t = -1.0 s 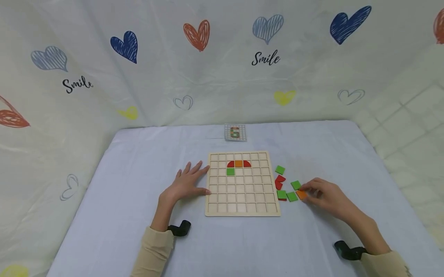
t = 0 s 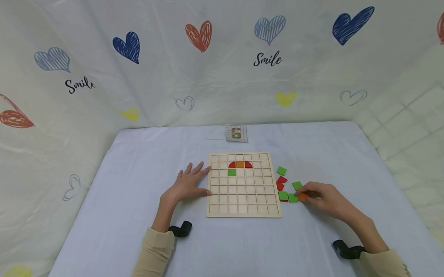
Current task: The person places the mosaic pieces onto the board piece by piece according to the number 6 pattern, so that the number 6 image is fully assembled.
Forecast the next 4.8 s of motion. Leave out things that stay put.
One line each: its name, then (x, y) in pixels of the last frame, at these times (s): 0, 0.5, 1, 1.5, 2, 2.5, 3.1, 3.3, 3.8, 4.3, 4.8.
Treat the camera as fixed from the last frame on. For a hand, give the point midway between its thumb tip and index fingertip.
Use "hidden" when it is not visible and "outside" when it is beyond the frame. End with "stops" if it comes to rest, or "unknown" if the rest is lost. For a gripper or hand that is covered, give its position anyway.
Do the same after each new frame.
orange square tile: (303, 197) (293, 190) (279, 182) (265, 179) (250, 177) (239, 179) (233, 180) stops
right hand: (305, 199) (298, 191) (285, 184) (272, 179) (257, 179) (246, 180) (240, 181) (240, 180) (239, 181) (251, 179) (267, 177)

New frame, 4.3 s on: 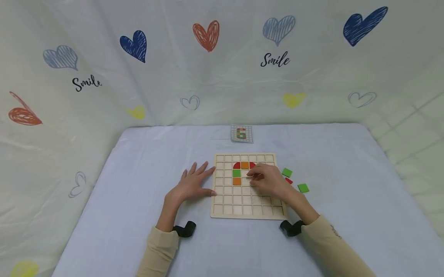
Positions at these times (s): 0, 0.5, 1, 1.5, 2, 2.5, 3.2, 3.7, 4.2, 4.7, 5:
green square tile: (287, 172) (287, 172) (287, 172) (287, 172) (286, 173) (286, 173) (287, 173) (282, 176) (273, 176) (262, 177) (255, 180)
right hand: (256, 181) (272, 179) (286, 181) (293, 179) (292, 173) (291, 173) (292, 175) (287, 176) (278, 176) (267, 179) (261, 181)

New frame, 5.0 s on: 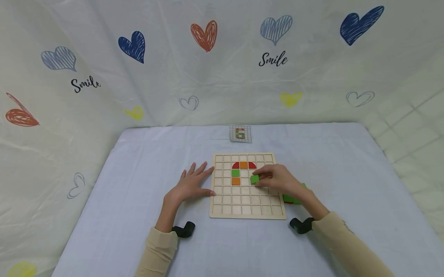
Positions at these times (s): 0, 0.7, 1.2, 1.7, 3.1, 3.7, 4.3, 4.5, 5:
green square tile: (255, 179) (246, 181) stops
right hand: (261, 181) (252, 183) (250, 183) (258, 181) (292, 183) stops

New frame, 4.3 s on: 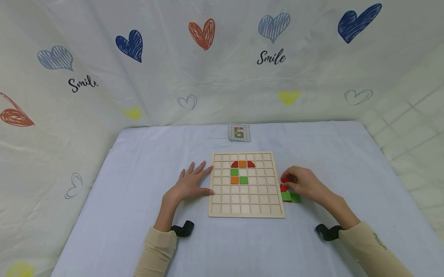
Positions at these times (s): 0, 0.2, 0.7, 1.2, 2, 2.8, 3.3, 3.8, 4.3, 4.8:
red quarter-circle tile: (285, 180) (286, 179) (287, 177) (282, 175) (267, 176) (256, 179) (256, 180) (252, 180) stops
right hand: (290, 183) (289, 181) (289, 182) (286, 178) (272, 178) (262, 178) (263, 182) (259, 183) (267, 181) (285, 181)

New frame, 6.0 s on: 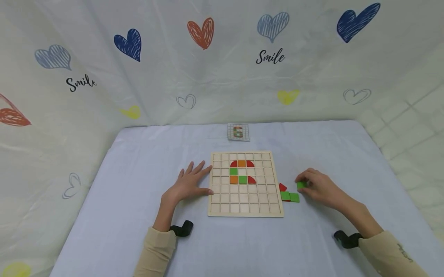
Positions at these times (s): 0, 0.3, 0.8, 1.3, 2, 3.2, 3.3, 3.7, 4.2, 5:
green square tile: (301, 185) (302, 185) (300, 183) (294, 183) (283, 181) (260, 188) (259, 188) (255, 188) stops
right hand: (304, 188) (304, 187) (304, 186) (301, 183) (290, 183) (268, 189) (266, 189) (262, 190) (260, 190) (276, 190)

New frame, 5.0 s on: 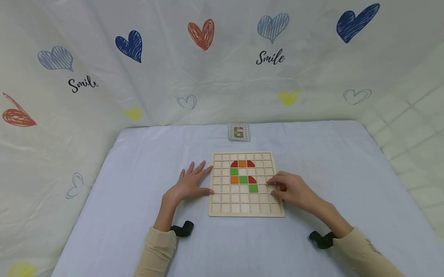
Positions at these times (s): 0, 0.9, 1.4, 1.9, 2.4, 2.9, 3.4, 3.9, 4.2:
right hand: (276, 190) (288, 188) (289, 189) (293, 189) (290, 189) (289, 189) (288, 186) (286, 187) (283, 187)

